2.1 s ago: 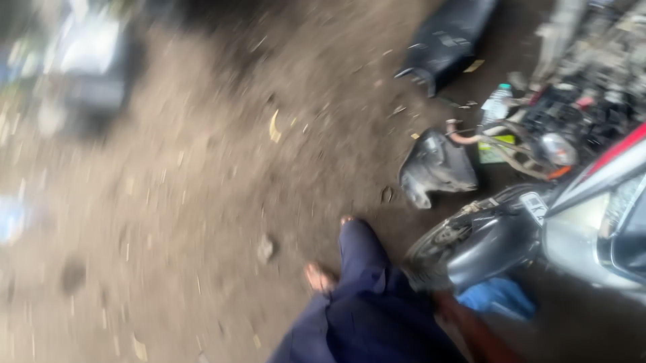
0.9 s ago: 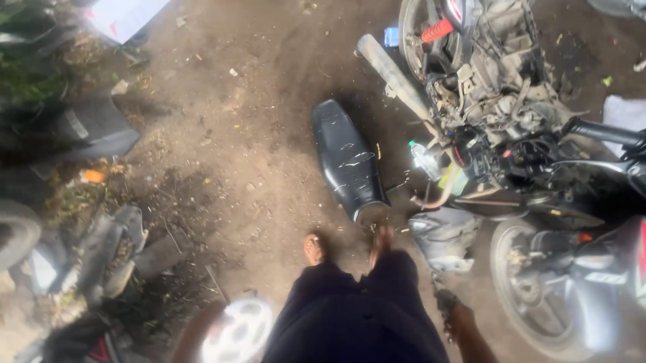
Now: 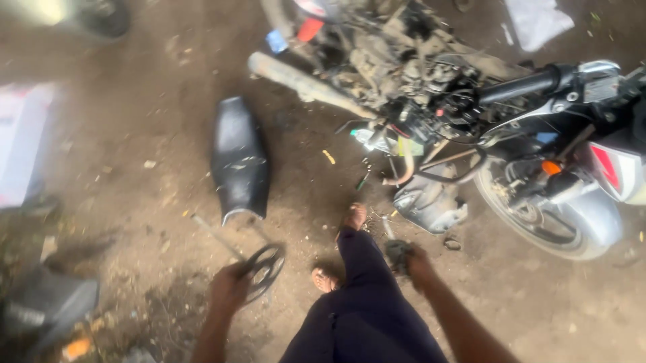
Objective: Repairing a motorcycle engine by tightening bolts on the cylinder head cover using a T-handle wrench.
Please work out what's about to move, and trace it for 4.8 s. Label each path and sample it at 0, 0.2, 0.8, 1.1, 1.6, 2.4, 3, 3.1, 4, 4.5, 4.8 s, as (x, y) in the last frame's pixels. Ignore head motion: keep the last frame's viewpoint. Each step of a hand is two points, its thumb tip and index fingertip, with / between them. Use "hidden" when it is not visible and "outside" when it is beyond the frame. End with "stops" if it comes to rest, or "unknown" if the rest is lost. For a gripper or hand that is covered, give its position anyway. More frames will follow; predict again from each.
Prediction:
steel chain sprocket: (261, 272) (331, 208) (347, 196) (332, 204) (325, 192) hidden hidden hidden hidden hidden hidden
slim steel spanner: (216, 235) (300, 164) (318, 160) (305, 169) (322, 157) (345, 142) stops
small dark grey engine part: (398, 256) (380, 257) (361, 203) (354, 184) (346, 162) (357, 185) stops
left hand: (250, 274)/(252, 264) (319, 204)/(319, 199) (349, 178)/(348, 179) (343, 174)/(343, 175) (352, 153)/(352, 153) (363, 153)/(363, 154) (373, 163)/(373, 160) (377, 165)/(377, 161) (415, 109)/(417, 108) (426, 89)/(428, 84) (430, 85)/(428, 84)
right hand: (407, 241)/(389, 245) (389, 252)/(383, 247) unknown

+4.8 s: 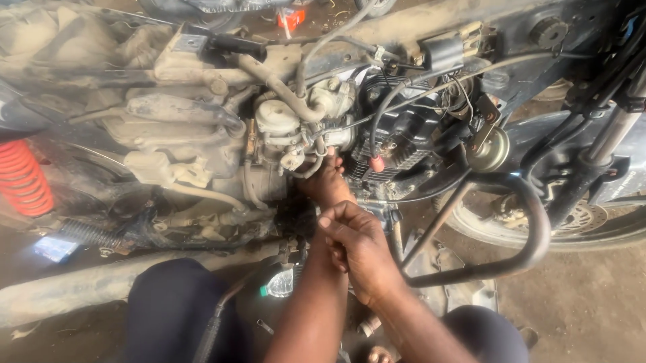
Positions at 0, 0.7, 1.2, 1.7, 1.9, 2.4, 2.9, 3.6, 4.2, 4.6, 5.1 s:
red spark plug cap: (376, 163) (376, 163) (376, 163) (376, 163) (376, 163) (376, 163) (376, 163) (422, 150) (407, 153) (401, 157) (406, 157)
left hand: (329, 147)/(323, 150) (331, 170)/(340, 157) (347, 178)/(353, 188) (351, 181)/(353, 178) (350, 192)/(345, 188) (351, 184)/(357, 181) (347, 152)/(362, 168) (339, 155)/(335, 154) stops
right hand: (323, 222)/(326, 224) (326, 168)/(348, 141) (334, 162)/(359, 142) (339, 167)/(357, 140) (344, 170)/(362, 145) (339, 169)/(356, 145) (389, 171)/(399, 152) (418, 157)/(415, 141) (402, 150)/(399, 144) (411, 163)/(410, 155) (405, 188)/(409, 170)

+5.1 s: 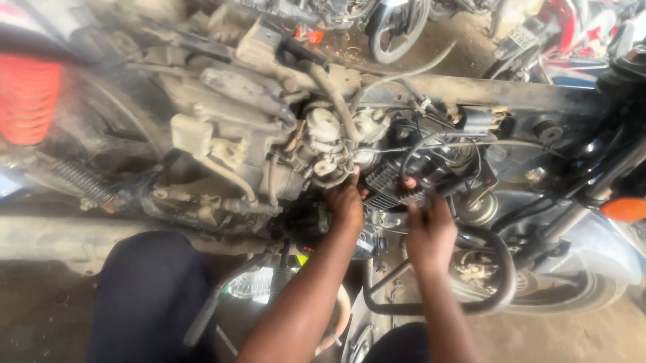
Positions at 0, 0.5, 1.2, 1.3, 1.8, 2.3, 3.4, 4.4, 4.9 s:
left hand: (359, 167)/(352, 166) (360, 167)/(354, 167) (373, 166)/(371, 173) (367, 169)/(366, 175) (359, 176)/(364, 171) (361, 178)/(362, 173) (381, 194)/(371, 152) (375, 162)/(371, 155) (378, 152)/(373, 151)
right hand: (411, 208)/(417, 195) (385, 245)/(384, 231) (385, 194)/(387, 184) (378, 176)/(379, 170) (375, 163)/(371, 156) (366, 163)/(368, 150) (394, 216)/(397, 207) (402, 222)/(397, 219) (402, 223)/(397, 221)

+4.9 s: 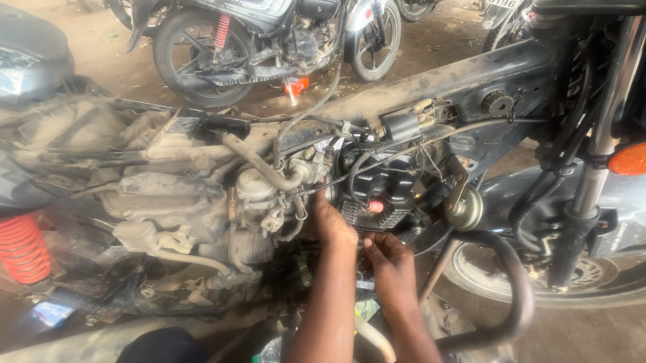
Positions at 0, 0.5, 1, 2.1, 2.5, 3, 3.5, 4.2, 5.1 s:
left hand: (319, 180)/(323, 178) (316, 209)/(306, 207) (318, 208)/(308, 204) (317, 198)/(321, 191) (316, 199)/(332, 201) (305, 204)/(325, 194) (311, 201)/(323, 187) (308, 206)/(323, 194) (305, 202)/(324, 182)
right hand: (365, 242)/(361, 242) (366, 241)/(362, 240) (362, 242)/(358, 240) (357, 245)/(354, 243) (327, 216)/(321, 200) (311, 208)/(321, 209) (310, 203)/(319, 205) (312, 206)/(320, 181) (313, 209)/(333, 175)

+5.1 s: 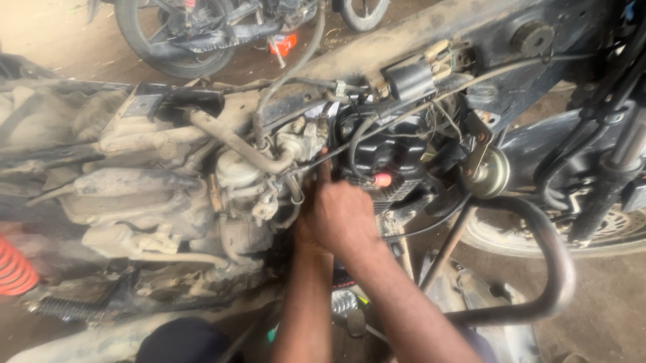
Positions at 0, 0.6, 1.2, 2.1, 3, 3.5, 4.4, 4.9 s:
left hand: (305, 181)/(324, 157) (308, 184)/(326, 177) (310, 184)/(328, 176) (311, 189)/(329, 178) (310, 187)/(326, 179) (312, 186)/(325, 174) (325, 175)/(323, 184) unknown
right hand: (314, 189)/(333, 148) (322, 197)/(321, 158) (316, 194)/(319, 158) (322, 193)/(321, 157) (319, 197)/(319, 154) (318, 196)/(320, 155) (390, 249)/(384, 237) outside

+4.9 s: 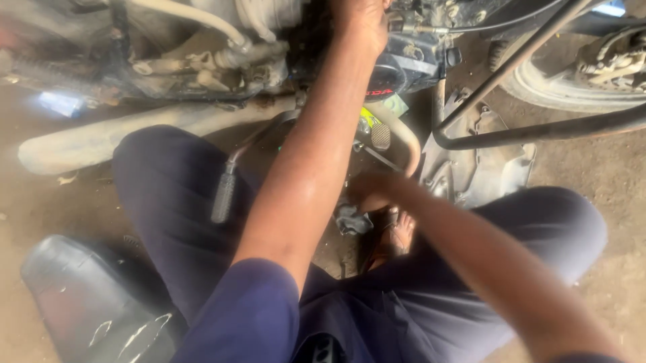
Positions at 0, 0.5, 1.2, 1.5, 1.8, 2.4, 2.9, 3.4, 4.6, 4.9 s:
silver double-ended ring spanner: hidden hidden hidden hidden hidden (434, 186) (511, 86) outside outside (395, 49)
right hand: (347, 211)/(346, 204) (291, 271)/(291, 261) (329, 242)/(327, 232) (360, 247)/(361, 237) (398, 244)/(401, 232) (431, 195)/(442, 177) (492, 101)/(483, 73) outside outside (423, 78)/(402, 77)

